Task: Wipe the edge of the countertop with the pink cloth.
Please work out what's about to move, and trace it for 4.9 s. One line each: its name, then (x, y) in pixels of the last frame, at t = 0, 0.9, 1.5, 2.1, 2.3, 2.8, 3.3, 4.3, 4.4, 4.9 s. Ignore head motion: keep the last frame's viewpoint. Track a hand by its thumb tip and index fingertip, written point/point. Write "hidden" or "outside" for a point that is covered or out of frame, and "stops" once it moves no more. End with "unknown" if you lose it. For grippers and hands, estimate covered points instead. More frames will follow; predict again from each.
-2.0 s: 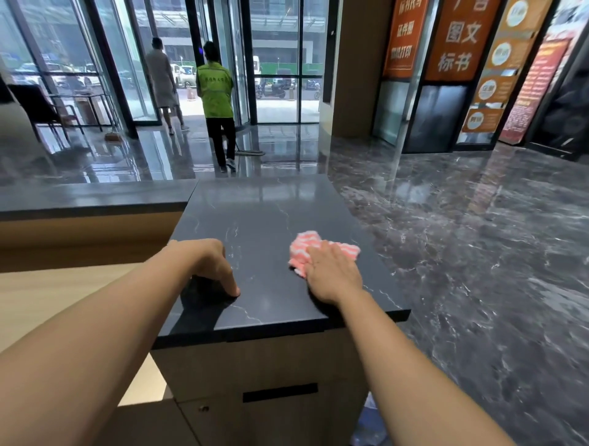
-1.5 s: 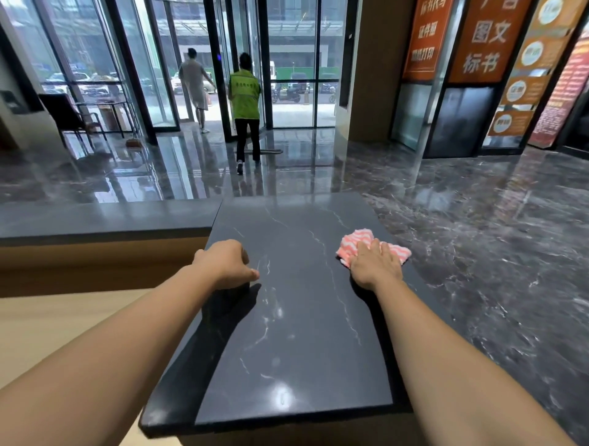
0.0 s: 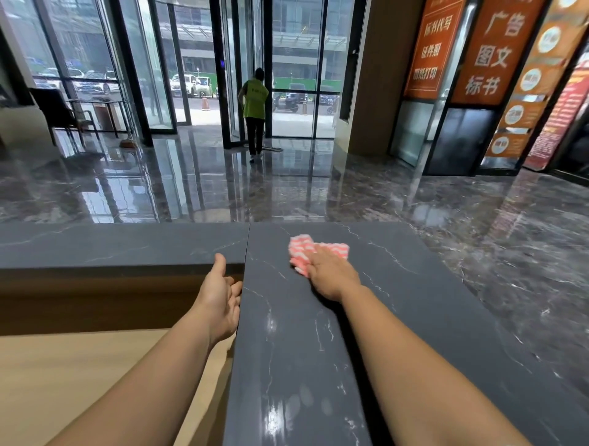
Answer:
pink and white striped cloth: (316, 253) (250, 277) (402, 282) (243, 332) (276, 335) (418, 326) (255, 401) outside outside outside
left hand: (224, 254)/(236, 278) (213, 262)/(257, 272) (201, 286)/(218, 303) (187, 327)/(244, 334) (189, 326)/(220, 341) (190, 363)/(217, 423) (179, 381)/(250, 414) (182, 437)/outside (172, 442)/outside outside
right hand: (303, 262)/(302, 249) (235, 296)/(234, 275) (388, 293)/(383, 274) (227, 366)/(223, 332) (275, 363)/(260, 331) (396, 342)/(389, 321) outside/(229, 396) outside outside outside

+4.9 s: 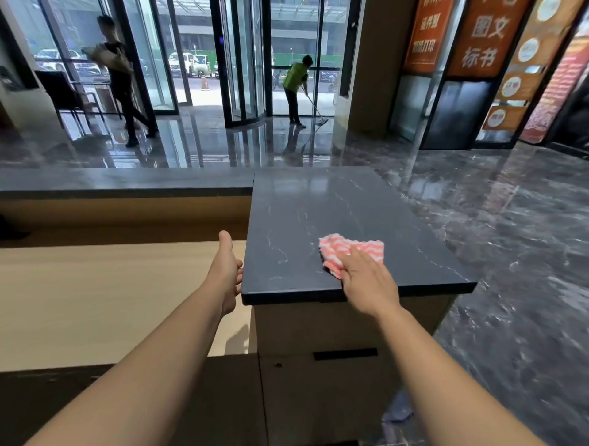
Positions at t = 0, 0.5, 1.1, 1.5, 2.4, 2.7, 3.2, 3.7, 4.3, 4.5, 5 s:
pink and white striped cloth: (350, 253) (330, 262) (245, 273) (258, 261) (263, 192) (266, 186) (264, 204) (263, 250) (282, 274) (320, 274) (442, 265)
left hand: (228, 234)/(244, 263) (211, 247)/(234, 273) (196, 247)/(228, 270) (231, 249)/(250, 268) (244, 166)/(264, 201) (250, 161)/(264, 188) (246, 184)/(265, 210) (242, 228)/(270, 264) (283, 288)/(276, 285) (319, 289)/(315, 290) (452, 278)/(441, 276)
right hand: (346, 269)/(336, 251) (315, 282)/(312, 265) (220, 302)/(227, 269) (240, 280)/(233, 274) (250, 205)/(249, 202) (254, 198)/(250, 193) (248, 221)/(246, 216) (246, 267)/(236, 265) (283, 294)/(277, 283) (325, 294)/(313, 269) (445, 289)/(427, 258)

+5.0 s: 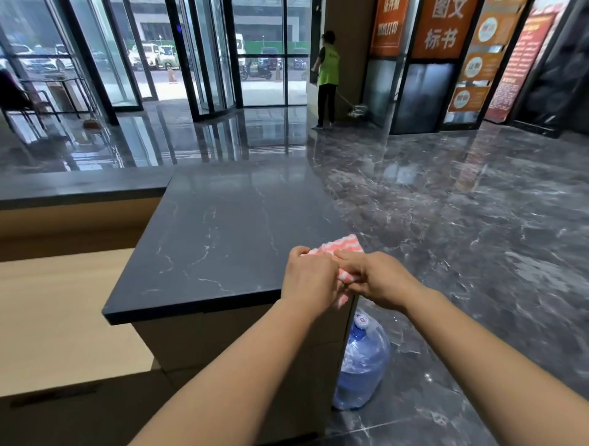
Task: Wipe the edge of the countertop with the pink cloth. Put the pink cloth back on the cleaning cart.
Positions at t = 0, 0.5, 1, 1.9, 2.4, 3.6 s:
pink and white striped cloth: (338, 260) (317, 262) (201, 276) (260, 290) outside hidden
left hand: (341, 274)/(335, 272) (317, 281)/(310, 277) (194, 303)/(194, 299) (245, 303)/(257, 307) outside unknown
right hand: (342, 286)/(328, 254) (318, 283)/(317, 272) (195, 296)/(201, 280) (257, 280)/(251, 298) outside unknown

